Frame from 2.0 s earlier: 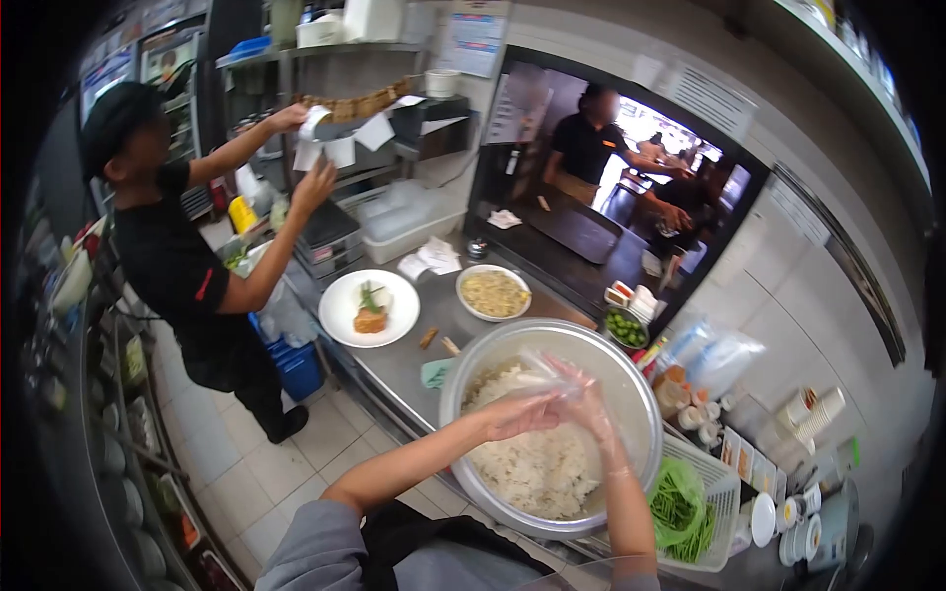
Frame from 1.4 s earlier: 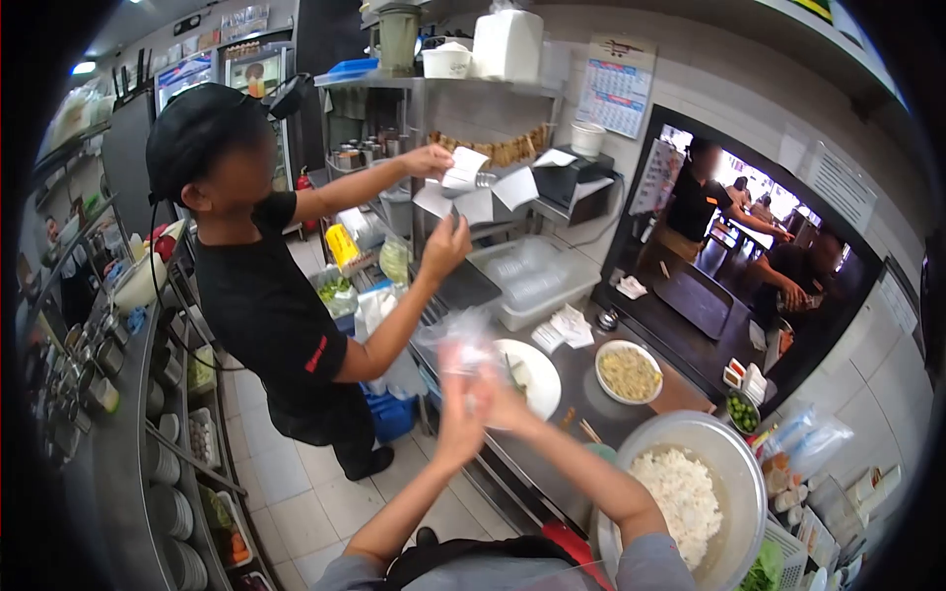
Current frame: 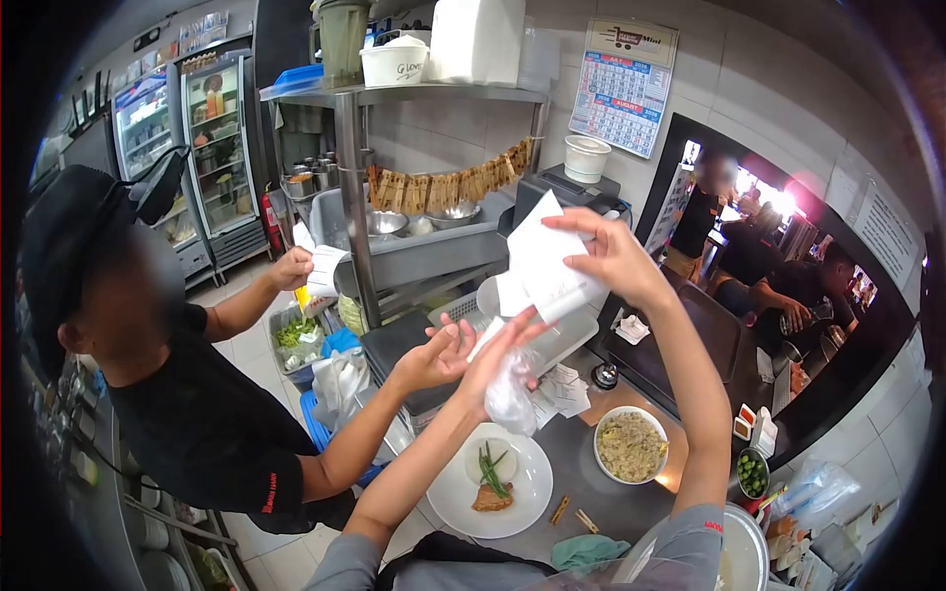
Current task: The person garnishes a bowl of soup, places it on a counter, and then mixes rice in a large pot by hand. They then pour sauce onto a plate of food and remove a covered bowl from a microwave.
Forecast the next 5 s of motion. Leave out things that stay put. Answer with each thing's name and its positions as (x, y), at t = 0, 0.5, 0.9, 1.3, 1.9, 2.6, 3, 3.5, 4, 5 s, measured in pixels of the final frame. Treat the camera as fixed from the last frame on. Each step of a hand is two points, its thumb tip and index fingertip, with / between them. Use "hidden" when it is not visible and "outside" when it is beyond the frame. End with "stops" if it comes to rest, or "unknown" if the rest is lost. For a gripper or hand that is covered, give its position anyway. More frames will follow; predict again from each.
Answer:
clear plastic glove: (511, 393) (504, 372) (533, 391) (534, 403) (536, 474) outside outside hidden hidden hidden
white order ticket: (548, 259) (565, 360) (693, 320) (674, 373) (681, 365) (681, 365) (681, 365) (681, 365) hidden hidden
white order ticket: (489, 337) (525, 294) (619, 298) (601, 303) (615, 405) outside hidden hidden hidden hidden
white order ticket: hidden hidden hidden hidden hidden (630, 582) outside outside outside hidden
white order ticket: hidden hidden (404, 357) (438, 385) (479, 403) (554, 468) (602, 507) (631, 540) (640, 540) (720, 515)
left hand: (507, 327)/(532, 316) (500, 307)/(516, 302) (553, 355)/(550, 342) (563, 376)/(561, 348) (584, 446)/(592, 414) outside/(655, 572) outside unknown
right hand: (573, 265)/(548, 229) (592, 359)/(581, 352) (696, 331)/(699, 323) (678, 377)/(681, 372) (637, 384)/(622, 347) outside outside unknown

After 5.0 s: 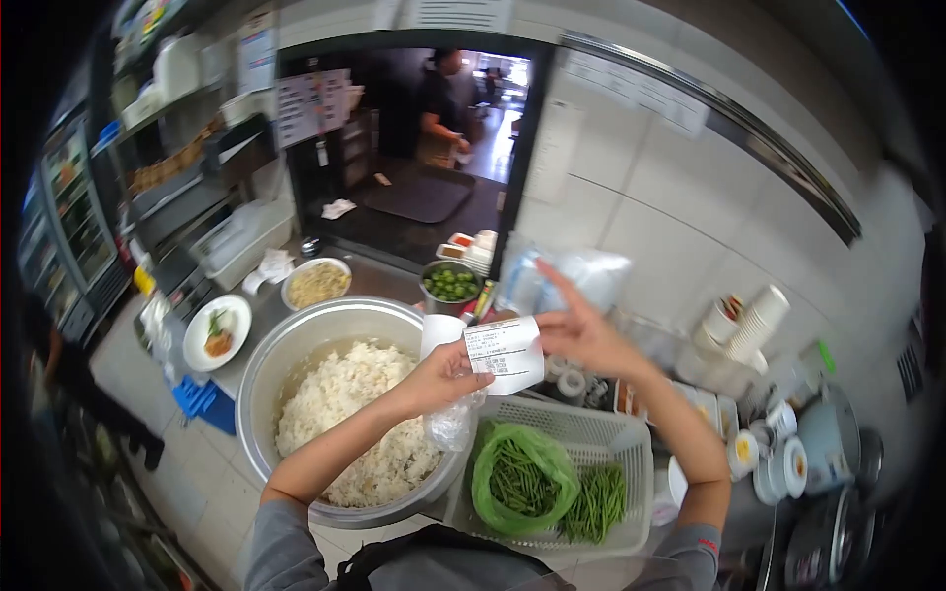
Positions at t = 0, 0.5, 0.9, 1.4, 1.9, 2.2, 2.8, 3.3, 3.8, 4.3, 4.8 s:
clear plastic glove: (451, 424) (490, 513) outside outside outside (650, 564) (655, 562) (649, 559) outside outside hidden
white order ticket: (504, 355) (548, 544) outside outside outside outside (538, 571) outside outside outside hidden
white order ticket: (440, 335) (556, 412) (649, 576) (632, 540) (610, 540) (597, 540) (570, 539) (616, 569) outside outside hidden
left hand: (494, 383)/(504, 354) (569, 483)/(583, 487) outside outside (652, 586)/(662, 579) (675, 547)/(672, 543) (667, 542)/(663, 543) (668, 540)/(662, 541) outside outside unknown
right hand: (548, 327)/(553, 254) (543, 562)/(553, 541) outside outside outside outside (550, 560)/(556, 552) (533, 532)/(541, 528) outside unknown

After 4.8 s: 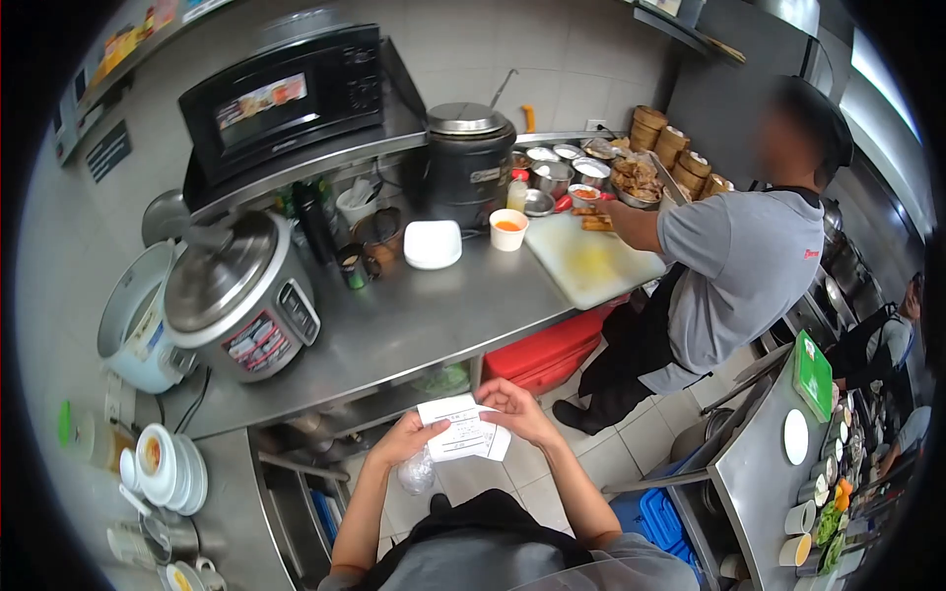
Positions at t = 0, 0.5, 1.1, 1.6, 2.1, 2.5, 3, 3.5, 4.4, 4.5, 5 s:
clear plastic glove: (415, 471) (489, 430) outside outside outside hidden hidden hidden hidden hidden hidden
white order ticket: (492, 439) (533, 282) hidden hidden hidden hidden hidden hidden hidden hidden hidden
white order ticket: (452, 427) (488, 376) (477, 524) outside hidden hidden hidden hidden hidden hidden hidden
left hand: (450, 424)/(459, 418) (488, 374)/(483, 378) (484, 523)/(458, 510) outside outside outside unknown
right hand: (484, 413)/(479, 392) (541, 293)/(540, 286) (467, 402)/(455, 394) outside unknown

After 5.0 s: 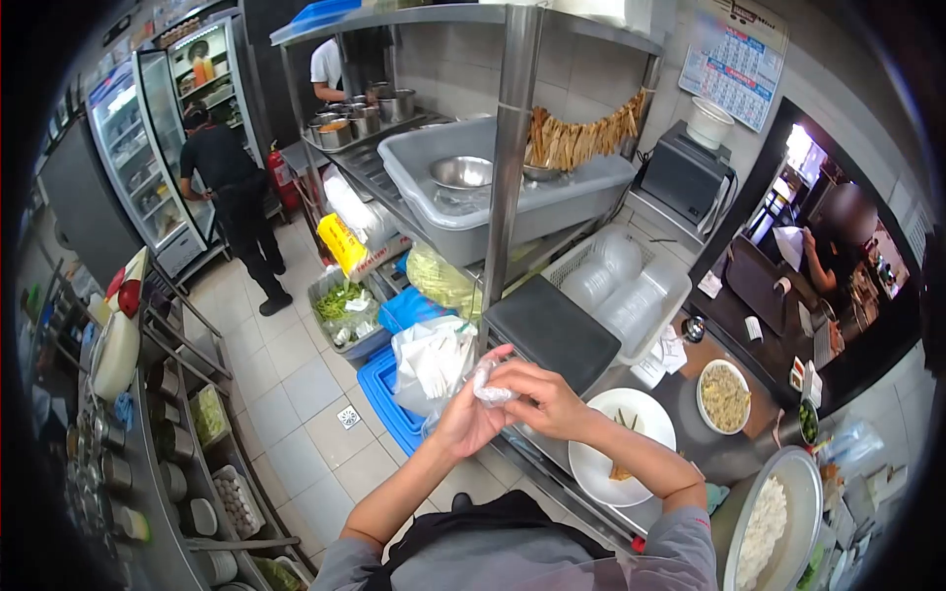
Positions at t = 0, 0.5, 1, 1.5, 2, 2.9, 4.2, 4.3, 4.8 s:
clear plastic glove: (492, 384) (473, 453) (527, 534) (604, 560) (590, 554) hidden hidden hidden hidden
squeeze bottle of dark sauce: hidden hidden hidden hidden hidden hidden hidden (831, 512) (864, 471)
left hand: (491, 370)/(507, 361) (468, 461)/(478, 463) (524, 544)/(542, 533) (606, 566)/(619, 552) (589, 562)/(599, 548) (628, 585)/(618, 589) (622, 513)/(614, 517) (598, 487)/(582, 499) (589, 474)/(576, 468)
right hand: (505, 407)/(493, 392) (495, 523)/(485, 503) (564, 559)/(550, 540) (613, 574)/(607, 567) (602, 567)/(600, 559) (684, 553)/(685, 546) (819, 514)/(831, 513) (824, 511)/(832, 514) (879, 459)/(885, 457)

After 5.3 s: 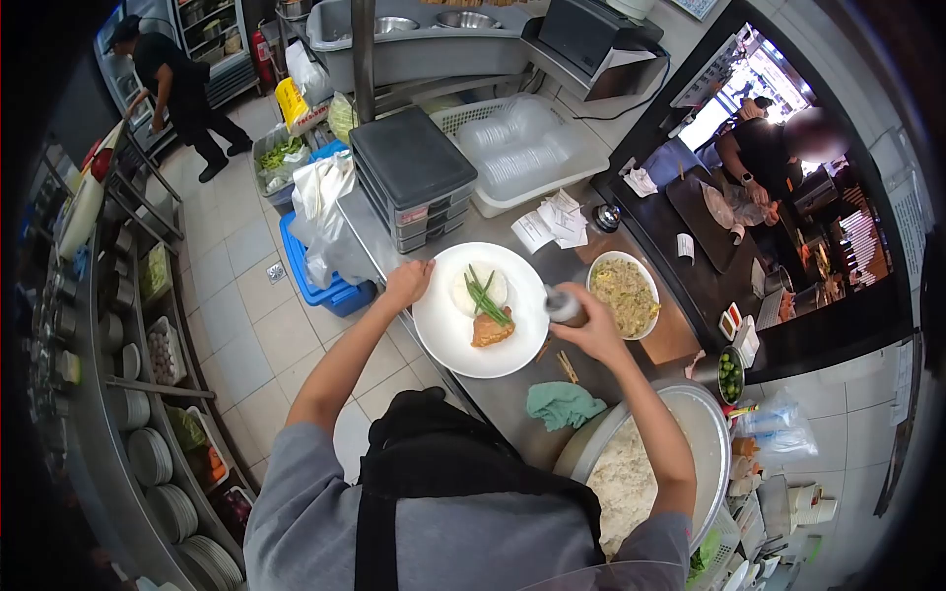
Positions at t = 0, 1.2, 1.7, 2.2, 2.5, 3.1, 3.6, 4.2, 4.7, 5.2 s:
white plate of rice, meat and green beans: (480, 310) (484, 308) (491, 309) (492, 309) (496, 311) (505, 313) (505, 313) (494, 315) (620, 264) (685, 245)
squeeze bottle of dark sauce: (563, 306) (623, 301) (529, 334) (531, 321) (595, 323) (793, 459) (750, 507) hidden hidden hidden
left hand: (433, 264)/(424, 271) (429, 284)/(426, 294) (441, 331)/(426, 358) (468, 385)/(474, 376) (510, 374)/(520, 355) (547, 398)/(563, 387) (522, 423)/(516, 420) (446, 357)/(451, 335) (578, 277)/(588, 266) (669, 259)/(675, 259)
right hand: (557, 327)/(564, 289) (605, 314)/(621, 270) (528, 355)/(529, 322) (524, 344)/(528, 308) (577, 337)/(595, 292) (793, 444)/(814, 447) (748, 496)/(763, 507) (743, 500)/(751, 514) (726, 488)/(743, 493) (681, 542)/(709, 545)

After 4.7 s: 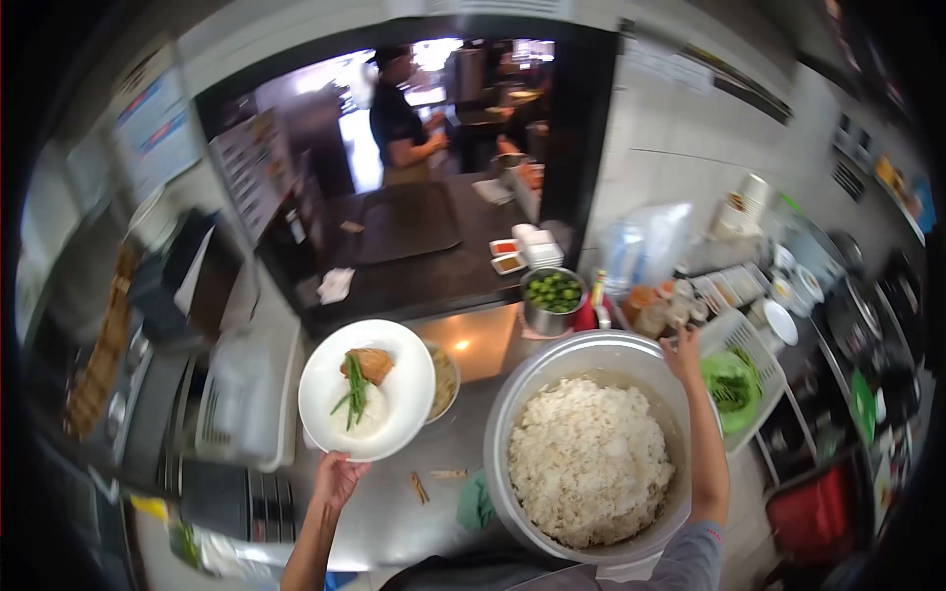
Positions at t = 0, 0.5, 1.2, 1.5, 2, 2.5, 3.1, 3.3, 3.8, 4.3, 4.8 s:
white plate of rice, meat and green beans: (367, 390) (404, 279) (409, 272) (409, 271) (409, 268) (409, 268) (409, 268) (409, 268) hidden hidden hidden
large metal pot of rice: (599, 448) (605, 450) (605, 448) (604, 452) (606, 455) (648, 469) (747, 398) (747, 398) hidden hidden hidden
left hand: (347, 455)/(348, 431) (400, 315)/(407, 303) (411, 297)/(398, 298) (425, 279)/(402, 289) (510, 353)/(492, 323) (755, 557)/(751, 566) (849, 458)/(842, 471) (870, 434)/(865, 443) (871, 421)/(869, 427) (880, 389)/(879, 395) (902, 338)/(904, 331)
right hand: (665, 344)/(683, 323) (691, 424)/(714, 391) (686, 425)/(714, 392) (688, 423)/(714, 393) (693, 417)/(714, 392) (721, 412)/(724, 405) (791, 416)/(789, 410) (824, 426)/(820, 425) (870, 479)/(869, 481) (913, 348)/(918, 352) (913, 346)/(919, 347)

